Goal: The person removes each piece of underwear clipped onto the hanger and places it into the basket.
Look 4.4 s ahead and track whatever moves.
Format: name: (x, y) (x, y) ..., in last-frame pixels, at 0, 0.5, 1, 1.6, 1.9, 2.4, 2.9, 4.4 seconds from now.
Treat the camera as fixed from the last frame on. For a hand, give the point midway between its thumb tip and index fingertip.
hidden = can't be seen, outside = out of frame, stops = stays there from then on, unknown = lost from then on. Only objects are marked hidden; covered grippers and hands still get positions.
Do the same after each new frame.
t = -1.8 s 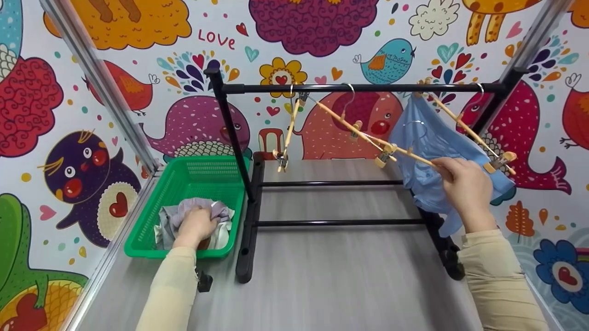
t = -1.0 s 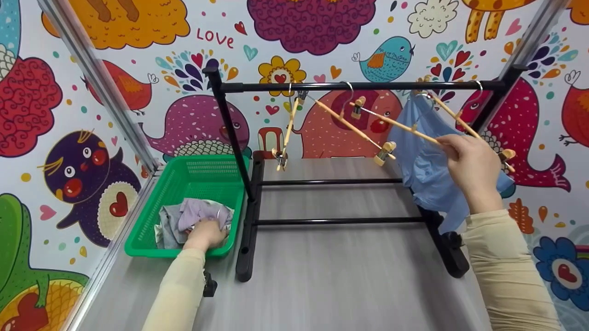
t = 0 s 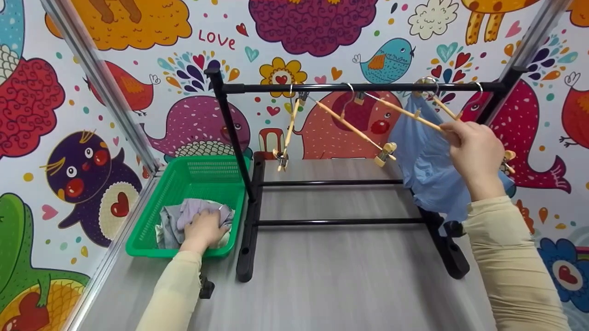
left hand: (224, 224) (227, 213) (244, 212) (260, 214) (268, 214) (288, 215) (301, 215) (326, 215)
right hand: (444, 133) (443, 131) (438, 133) (435, 136) (433, 138) (434, 142) (436, 144) (479, 148)

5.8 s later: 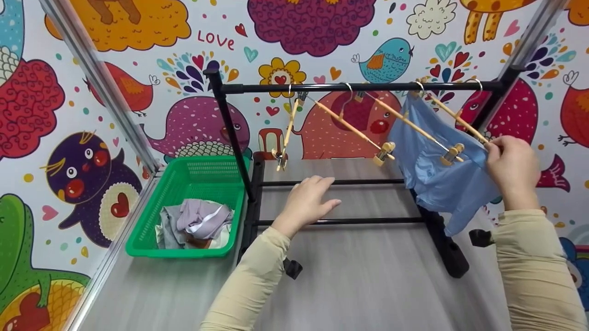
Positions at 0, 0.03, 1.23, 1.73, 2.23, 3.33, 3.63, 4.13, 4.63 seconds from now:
light blue underwear: (442, 172) (442, 172) (430, 191) (415, 204) (404, 211) (372, 215) (369, 216) (357, 213) (339, 209)
wooden clip hanger: (458, 119) (458, 118) (433, 146) (410, 175) (388, 188) (358, 201) (356, 201) (350, 199) (342, 193)
left hand: (337, 194) (337, 193) (329, 176) (321, 185) (306, 194) (311, 192) (307, 197) (300, 197) (291, 192)
right hand: (491, 149) (491, 148) (472, 180) (444, 201) (426, 209) (396, 212) (394, 212) (387, 206) (381, 200)

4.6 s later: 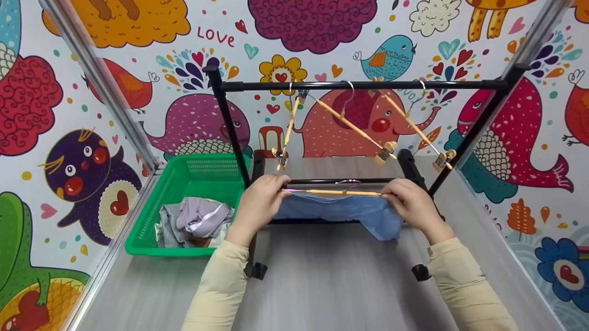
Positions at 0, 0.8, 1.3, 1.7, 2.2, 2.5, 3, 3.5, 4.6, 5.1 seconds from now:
light blue underwear: (340, 209) (332, 223) (330, 228) (329, 231) stops
wooden clip hanger: (342, 192) (330, 204) (326, 212) (323, 215) (323, 216) (322, 216) (320, 215) stops
left hand: (291, 191) (280, 206) (277, 216) (276, 218) (275, 218) (273, 219) (272, 217) (271, 213) (291, 215) (293, 219)
right hand: (382, 200) (368, 208) (361, 215) (358, 218) (358, 219) (356, 219) (354, 219) stops

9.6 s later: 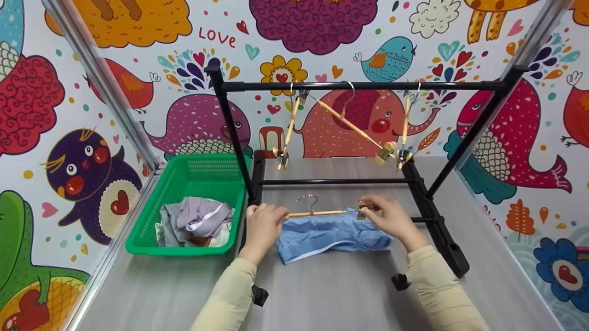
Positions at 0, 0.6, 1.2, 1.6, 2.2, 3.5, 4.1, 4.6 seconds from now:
wooden clip hanger: (311, 213) (313, 214) (316, 216) (318, 216) (319, 217) (326, 217) (339, 212) (350, 210)
left hand: (288, 220) (290, 221) (293, 221) (295, 221) (296, 223) (301, 223) (318, 227) (318, 234)
right hand: (360, 210) (357, 210) (348, 214) (345, 217) (347, 220) (355, 220) (368, 218) (378, 220)

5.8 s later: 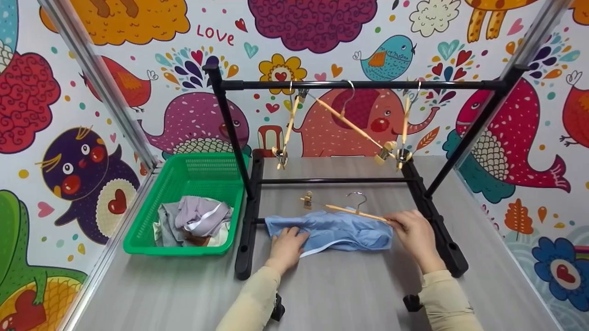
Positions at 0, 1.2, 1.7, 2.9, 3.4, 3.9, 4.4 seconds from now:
light blue underwear: (331, 232) (330, 234) (332, 235) (287, 220) (253, 211) (216, 193) (174, 195)
wooden clip hanger: (357, 212) (359, 215) (360, 215) (365, 213) (366, 213) (372, 214) (378, 214)
left hand: (306, 246) (299, 253) (297, 241) (260, 185) (224, 174) (174, 159) (125, 159)
right hand: (385, 224) (387, 226) (389, 227) (394, 226) (394, 227) (401, 228) (407, 228)

